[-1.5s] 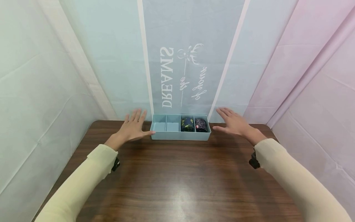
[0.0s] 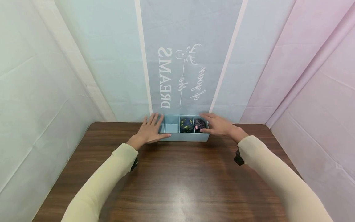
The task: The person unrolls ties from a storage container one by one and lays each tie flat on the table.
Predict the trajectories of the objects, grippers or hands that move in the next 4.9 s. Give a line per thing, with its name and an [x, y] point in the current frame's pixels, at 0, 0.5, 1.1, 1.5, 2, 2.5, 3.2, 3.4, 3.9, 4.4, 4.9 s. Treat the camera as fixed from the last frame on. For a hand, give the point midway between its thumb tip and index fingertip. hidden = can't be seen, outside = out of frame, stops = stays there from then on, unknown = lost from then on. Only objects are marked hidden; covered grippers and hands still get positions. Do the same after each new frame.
right hand: [203, 123] [201, 124] [200, 125] [199, 125] [200, 125] [200, 124] [201, 123] [201, 121] [203, 118] [203, 120] [197, 128]

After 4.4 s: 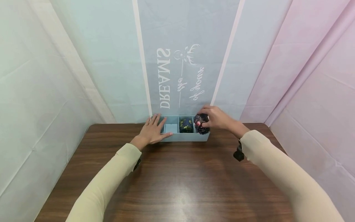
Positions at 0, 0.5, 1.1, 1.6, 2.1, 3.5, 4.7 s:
dark tie with pink flowers: [202, 123] [198, 132] [192, 144] [189, 152] [185, 156] stops
right hand: [202, 120] [197, 128] [192, 140] [189, 148] [186, 152] [184, 155] [185, 155]

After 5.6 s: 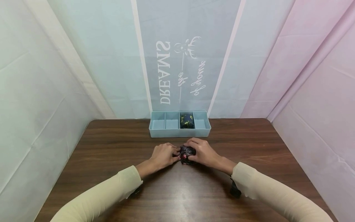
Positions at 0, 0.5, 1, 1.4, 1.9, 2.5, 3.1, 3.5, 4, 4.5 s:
dark tie with pink flowers: [187, 155] [189, 154] [191, 155] [192, 155] [193, 157] [193, 157] [193, 157] [193, 157] [196, 157] [196, 157]
left hand: [183, 157] [182, 157] [186, 156] [188, 160] [188, 160] [186, 160] [184, 160] [191, 156] [193, 159] [195, 160]
right hand: [188, 152] [192, 151] [194, 151] [194, 151] [193, 157] [195, 155] [197, 155] [197, 158] stops

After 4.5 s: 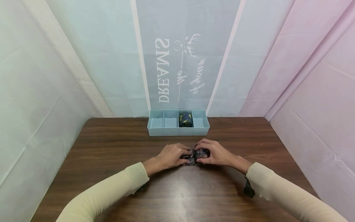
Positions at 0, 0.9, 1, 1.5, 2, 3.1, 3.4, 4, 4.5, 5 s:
left hand: [193, 159] [186, 159] [184, 159] [183, 159] [193, 161] [188, 161] [185, 160] [181, 160] [178, 161] [181, 159]

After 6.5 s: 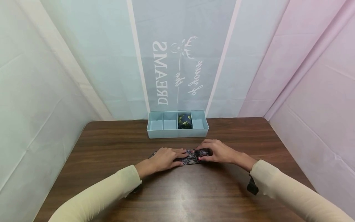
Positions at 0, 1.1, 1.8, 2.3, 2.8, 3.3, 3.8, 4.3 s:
left hand: [188, 161] [179, 161] [178, 161] [178, 161] [181, 161] [192, 159] stops
right hand: [200, 156] [204, 157] [203, 157] [206, 159] [208, 159] [205, 160] [205, 157] [209, 157]

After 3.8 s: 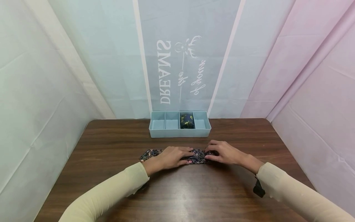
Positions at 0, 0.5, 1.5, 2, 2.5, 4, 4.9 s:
dark tie with pink flowers: [194, 157] [194, 157] [188, 155] [186, 153] [184, 153] [188, 154] [189, 154]
left hand: [195, 160] [194, 160] [187, 158] [184, 157] [181, 157] [197, 154] [193, 155]
right hand: [208, 157] [211, 156] [215, 154] stops

